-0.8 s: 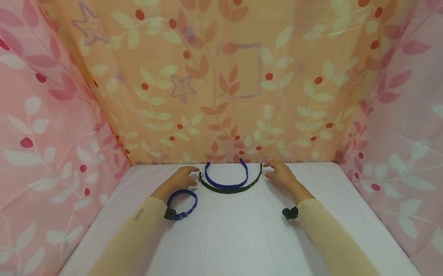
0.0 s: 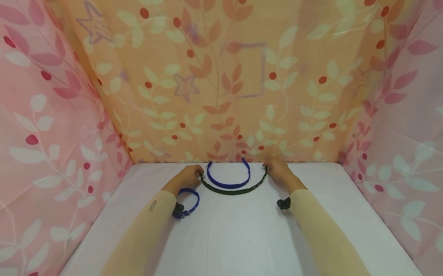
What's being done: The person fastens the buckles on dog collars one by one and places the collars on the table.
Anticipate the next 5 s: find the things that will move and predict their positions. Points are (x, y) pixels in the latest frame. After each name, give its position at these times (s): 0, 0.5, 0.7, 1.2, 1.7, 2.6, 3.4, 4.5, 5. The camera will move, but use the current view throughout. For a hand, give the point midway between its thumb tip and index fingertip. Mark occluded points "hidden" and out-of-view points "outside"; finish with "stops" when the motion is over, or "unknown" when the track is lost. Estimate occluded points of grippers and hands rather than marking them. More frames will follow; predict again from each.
dark green dog collar: (233, 192) (236, 197) (237, 197) (236, 196) (236, 196) (243, 201) (243, 207) (240, 213) (231, 209)
left hand: (200, 179) (200, 185) (198, 183) (192, 178) (192, 176) (206, 181) (223, 195) (228, 203) (220, 197)
right hand: (266, 168) (273, 176) (277, 176) (278, 178) (280, 175) (277, 169) (251, 194) (241, 208) (245, 207)

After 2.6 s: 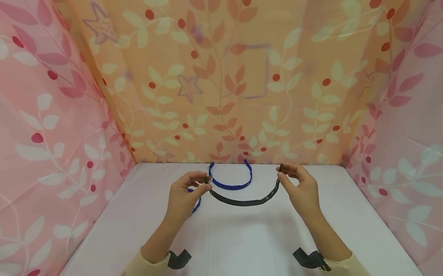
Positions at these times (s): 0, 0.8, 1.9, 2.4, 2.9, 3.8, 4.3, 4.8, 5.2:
dark green dog collar: (244, 202) (245, 208) (241, 215) (232, 210) (231, 212) (236, 215) (236, 215) (242, 221) (243, 218)
left hand: (208, 182) (225, 196) (230, 204) (222, 197) (231, 205) (230, 204) (225, 200) (234, 207) (242, 216)
right hand: (279, 170) (253, 195) (243, 208) (247, 208) (241, 213) (240, 211) (239, 212) (240, 213) (246, 209)

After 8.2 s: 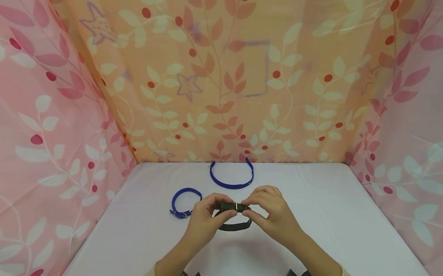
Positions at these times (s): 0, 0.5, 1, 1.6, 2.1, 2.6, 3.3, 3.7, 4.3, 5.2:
left hand: (234, 209) (233, 208) (229, 204) (220, 198) (229, 201) (235, 205) (234, 205) (239, 210) (238, 208) (234, 206)
right hand: (242, 212) (241, 211) (241, 211) (242, 209) (245, 206) (244, 203) (244, 206) stops

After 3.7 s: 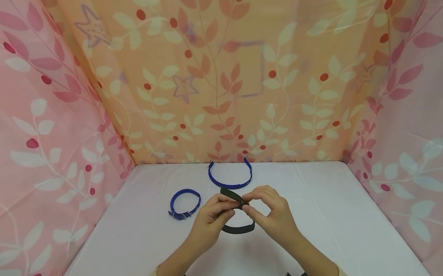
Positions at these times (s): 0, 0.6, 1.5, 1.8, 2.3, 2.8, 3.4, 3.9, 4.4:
dark green dog collar: (237, 212) (238, 214) (236, 213) (237, 213) (238, 218) (236, 218) (232, 219) (232, 222) (232, 224)
right hand: (242, 205) (241, 205) (242, 207) (242, 208) (241, 208) (242, 207) (245, 208) (248, 213) (246, 216)

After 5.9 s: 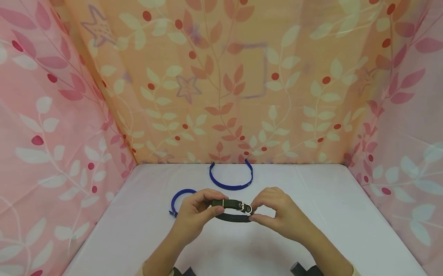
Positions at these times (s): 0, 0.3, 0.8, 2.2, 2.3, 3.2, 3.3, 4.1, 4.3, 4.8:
dark green dog collar: (233, 210) (234, 206) (237, 205) (242, 205) (242, 205) (241, 199) (241, 196) (236, 196) (236, 198) (234, 201)
left hand: (223, 206) (221, 204) (222, 205) (226, 200) (227, 200) (225, 196) (224, 196) (222, 196) (222, 197) (222, 201)
right hand: (250, 217) (253, 211) (256, 207) (258, 207) (259, 202) (256, 198) (256, 196) (247, 196) (246, 198) (245, 202)

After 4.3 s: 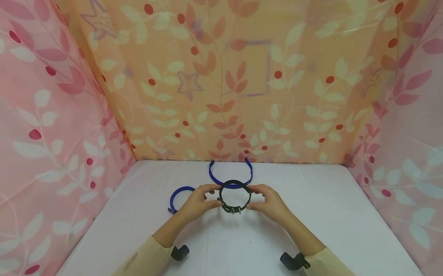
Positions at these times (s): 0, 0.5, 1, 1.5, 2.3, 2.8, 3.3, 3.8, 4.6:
left hand: (221, 196) (221, 200) (221, 203) (222, 204) (216, 194) (211, 177) (207, 167) stops
right hand: (246, 197) (244, 201) (245, 204) (245, 205) (250, 195) (254, 175) (251, 164) (250, 164) (251, 168)

